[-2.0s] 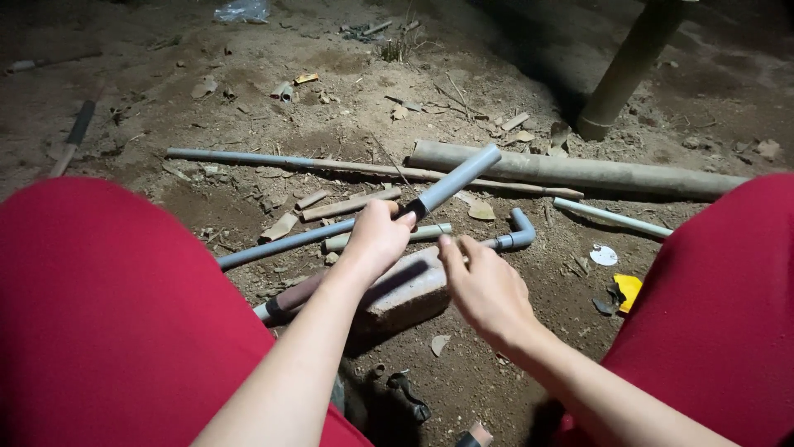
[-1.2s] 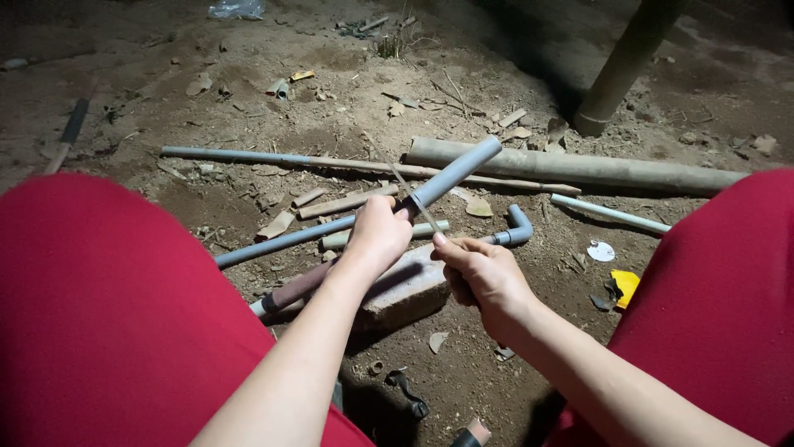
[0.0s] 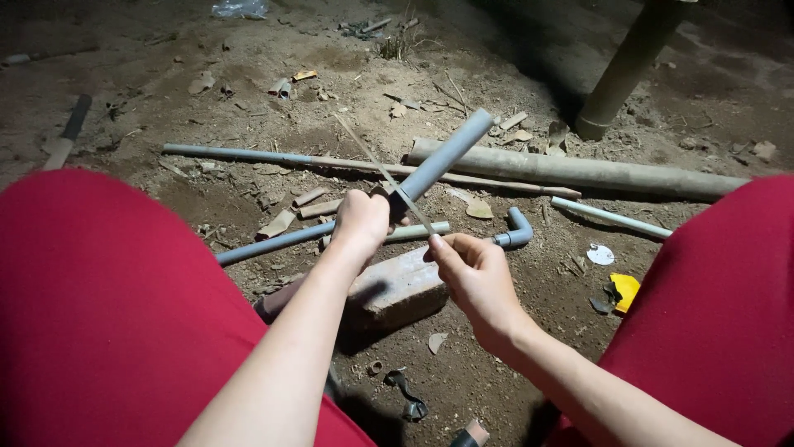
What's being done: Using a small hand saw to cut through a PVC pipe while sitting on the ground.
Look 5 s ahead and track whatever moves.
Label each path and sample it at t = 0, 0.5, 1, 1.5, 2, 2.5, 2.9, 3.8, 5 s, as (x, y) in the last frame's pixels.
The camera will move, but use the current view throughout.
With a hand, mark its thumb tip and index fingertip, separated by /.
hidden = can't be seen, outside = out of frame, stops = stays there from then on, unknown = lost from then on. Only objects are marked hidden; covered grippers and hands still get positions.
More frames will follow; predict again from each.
grey and brown PVC pipe with black taped joint: (398, 202) (392, 206) (401, 216) (405, 205) (405, 204) (405, 206) (407, 207) (421, 228) (425, 226)
thin hacksaw blade: (418, 214) (415, 214) (407, 216) (418, 211) (416, 208) (421, 215) (425, 218) (433, 224) (465, 201)
left hand: (381, 197)/(389, 221) (384, 192)/(392, 215) (389, 221)/(394, 226) (379, 182)/(393, 223) (380, 187)/(391, 222) (382, 189)/(389, 225) (380, 190)/(386, 220) (400, 211)/(408, 248) (408, 210)/(420, 248)
right hand: (432, 238)/(422, 257) (432, 240)/(423, 254) (425, 241)/(420, 250) (438, 233)/(426, 241) (436, 232)/(423, 225) (437, 235)/(426, 208) (438, 234)/(432, 204) (444, 232)/(432, 216) (471, 202)/(458, 218)

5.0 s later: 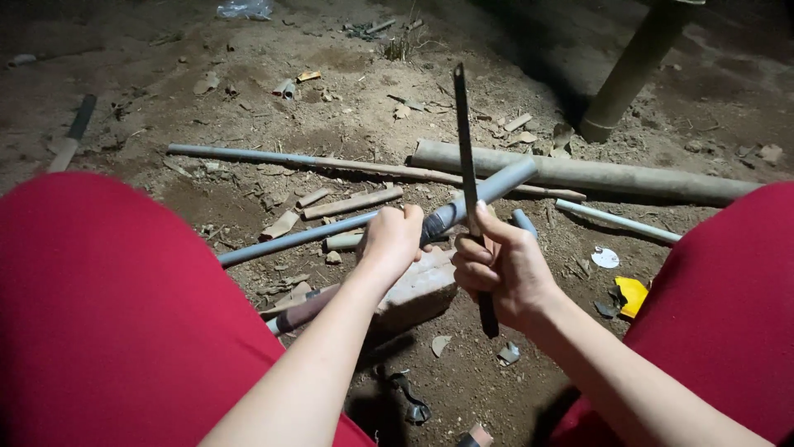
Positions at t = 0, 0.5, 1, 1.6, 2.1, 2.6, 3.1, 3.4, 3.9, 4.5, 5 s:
thin hacksaw blade: (471, 201) (444, 219) (439, 220) (441, 225) (437, 221) (440, 233) (438, 227) (441, 232) (444, 231) (446, 231) (465, 233)
left hand: (414, 209)/(425, 247) (407, 202)/(413, 238) (404, 206)/(409, 237) (412, 215)/(413, 250) (413, 214)/(411, 252) (409, 213)/(410, 251) (406, 206)/(408, 247) (407, 206)/(408, 238) (412, 198)/(408, 233) (413, 222)/(422, 244) (406, 196)/(404, 229)
right hand: (478, 202)/(464, 218) (451, 225)/(436, 226) (447, 229)/(432, 215) (450, 237)/(433, 234) (447, 228)/(449, 240) (446, 232)/(446, 214) (451, 233)/(447, 211) (451, 235)/(447, 216) (455, 233)/(445, 218) (448, 224)/(441, 215) (464, 221)/(457, 224)

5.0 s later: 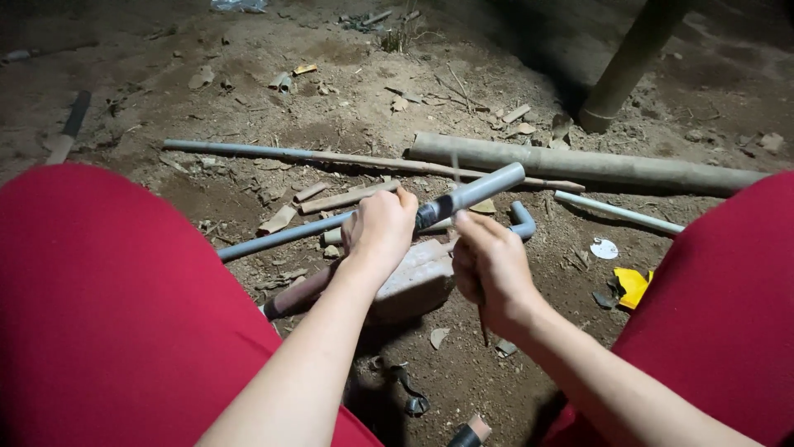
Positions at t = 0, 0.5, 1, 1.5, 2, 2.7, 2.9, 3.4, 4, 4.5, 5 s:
grey and brown PVC pipe with black taped joint: (424, 216) (423, 225) (406, 240) (407, 244) (397, 235) (400, 252) (396, 242) (402, 250) (407, 263) (399, 250) (401, 248)
thin hacksaw blade: (464, 226) (453, 234) (453, 279) (456, 279) (446, 269) (438, 273) (441, 272) (443, 270) (440, 278) (436, 266) (437, 243)
left hand: (404, 189)/(402, 224) (417, 222)/(402, 235) (400, 253)/(388, 248) (381, 250)/(385, 253) (387, 247)/(378, 249) (376, 252)/(375, 259) (381, 251)/(373, 256) (385, 260)/(384, 261) (378, 260)/(380, 264) (372, 248)/(373, 256) (379, 246)/(381, 247)
right hand: (462, 215)/(456, 218) (447, 249)/(451, 252) (453, 296)/(451, 304) (456, 301)/(456, 290) (457, 289)/(435, 261) (460, 301)/(442, 265) (462, 296)/(440, 264) (469, 297)/(451, 264) (484, 329)/(448, 279) (464, 299)/(440, 272) (459, 260)/(451, 264)

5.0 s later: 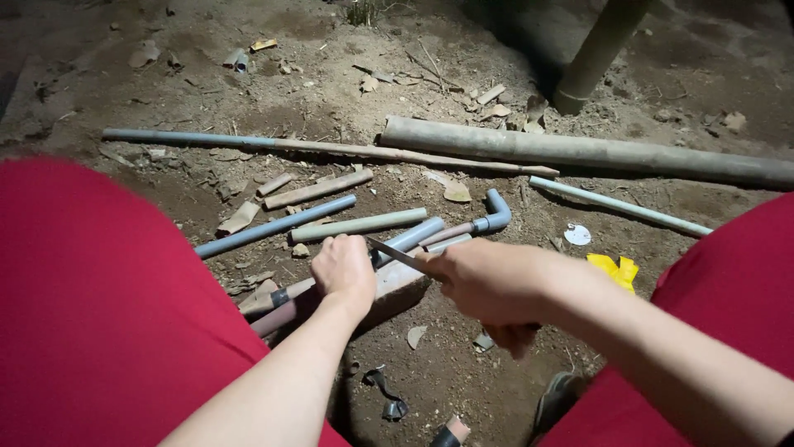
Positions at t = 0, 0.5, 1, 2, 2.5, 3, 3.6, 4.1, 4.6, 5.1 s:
thin hacksaw blade: (419, 266) (425, 272) (436, 291) (454, 301) (448, 302) (430, 298) (405, 276) (393, 269) (390, 280) (397, 272)
left hand: (355, 256)/(356, 256) (358, 257)/(364, 262) (361, 258)/(360, 258) (379, 275)/(371, 263) (363, 264)/(363, 255) (347, 250)/(350, 259) (352, 250)/(354, 255) stops
right hand: (445, 288)/(435, 287) (444, 289)/(432, 284) (451, 298)/(429, 298) (455, 332)/(465, 336) (468, 339)/(446, 293) (467, 354)/(438, 297) (426, 303)/(403, 293) (422, 298)/(392, 276) (420, 324)/(395, 283) (419, 302)/(398, 283)

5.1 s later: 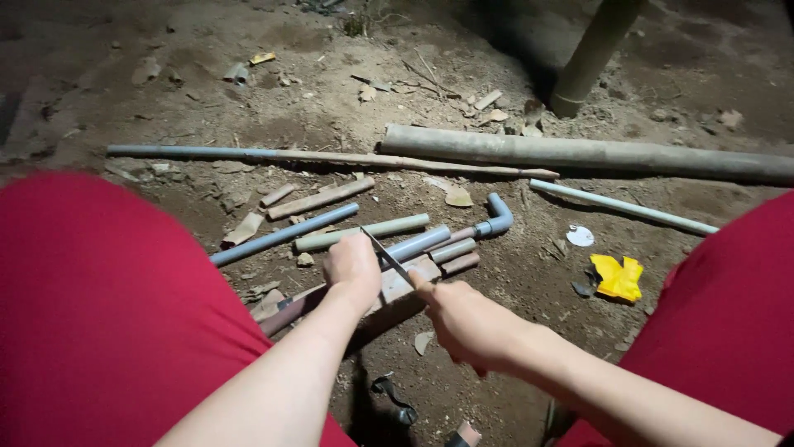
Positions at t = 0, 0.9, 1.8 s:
right hand: (431, 308)/(409, 290) (431, 314)/(400, 285) (429, 301)/(394, 283)

